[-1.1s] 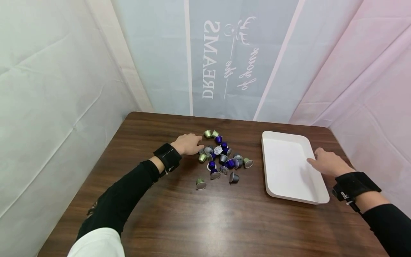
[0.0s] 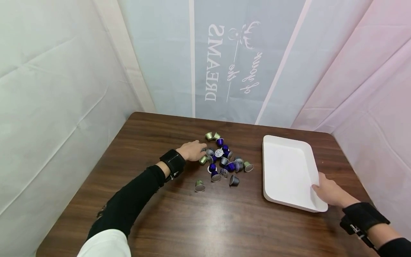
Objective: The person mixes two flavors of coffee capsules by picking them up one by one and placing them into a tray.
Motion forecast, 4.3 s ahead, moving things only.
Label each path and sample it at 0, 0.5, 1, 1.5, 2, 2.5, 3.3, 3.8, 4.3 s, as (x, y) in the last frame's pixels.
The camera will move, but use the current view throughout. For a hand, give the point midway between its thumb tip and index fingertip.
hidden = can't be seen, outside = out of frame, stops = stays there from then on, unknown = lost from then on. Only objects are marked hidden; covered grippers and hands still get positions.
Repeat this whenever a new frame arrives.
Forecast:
white rectangular tray: (292, 172) (283, 173) (275, 173) stops
blue coffee capsule: hidden (202, 152) (200, 152) (198, 151) (206, 147) (216, 146) (240, 150) (257, 156) (270, 168)
left hand: (209, 150) (207, 152) (206, 152) (204, 151) (211, 148) (221, 149) (248, 152) (263, 160) (274, 171)
right hand: (322, 181) (313, 181) (304, 180) stops

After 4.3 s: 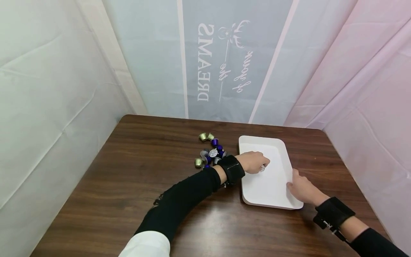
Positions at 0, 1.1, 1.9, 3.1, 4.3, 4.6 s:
blue coffee capsule: (262, 168) (271, 166) stops
green coffee capsule: (194, 188) (194, 188) (194, 188) (194, 188) (198, 179) (202, 175)
left hand: (268, 170) (267, 169) (229, 161) (206, 181) (203, 183) (208, 178)

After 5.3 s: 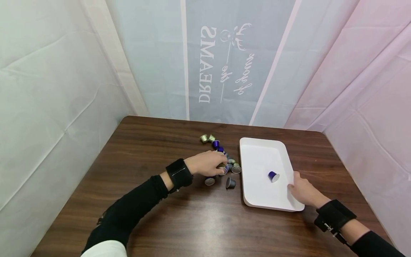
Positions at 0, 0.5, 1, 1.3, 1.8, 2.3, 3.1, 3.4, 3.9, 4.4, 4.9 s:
green coffee capsule: (223, 170) (240, 169) (257, 171) (263, 173) (270, 177) (277, 184) (282, 187) (279, 189) stops
left hand: (228, 171) (246, 171) (262, 174) (269, 176) (275, 181) (281, 186) (287, 190) (286, 185) (255, 162) (225, 157) (208, 163)

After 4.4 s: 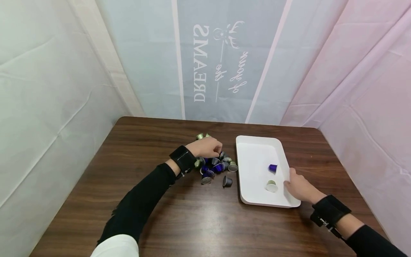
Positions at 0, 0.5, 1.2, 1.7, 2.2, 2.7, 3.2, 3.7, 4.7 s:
green coffee capsule: (197, 164) (197, 164) (196, 165) (195, 163) (199, 157) (210, 153) (224, 150) (244, 154) (269, 167)
left hand: (221, 156) (205, 162) (203, 170) (201, 168) (204, 162) (215, 155) (228, 154) (248, 159) (275, 172)

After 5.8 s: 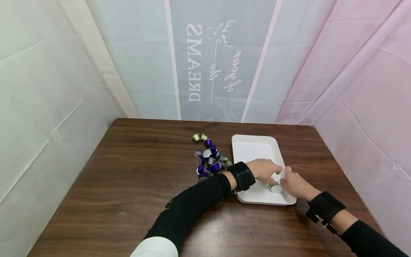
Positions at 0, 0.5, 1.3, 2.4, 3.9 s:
gray coffee capsule: (198, 155) (198, 155) hidden (198, 152) (206, 147)
left hand: (281, 181) (268, 172) (238, 157) (203, 156) (212, 149)

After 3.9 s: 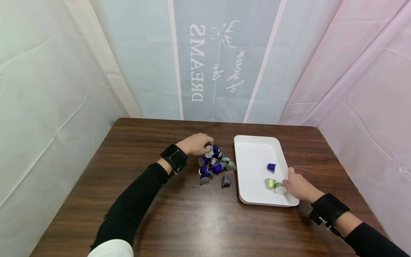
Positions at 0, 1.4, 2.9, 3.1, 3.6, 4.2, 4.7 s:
gray coffee capsule: (209, 148) (246, 156) (270, 172) stops
left hand: (214, 149) (252, 158) (274, 174) (274, 175) (275, 177) (264, 168) (245, 157)

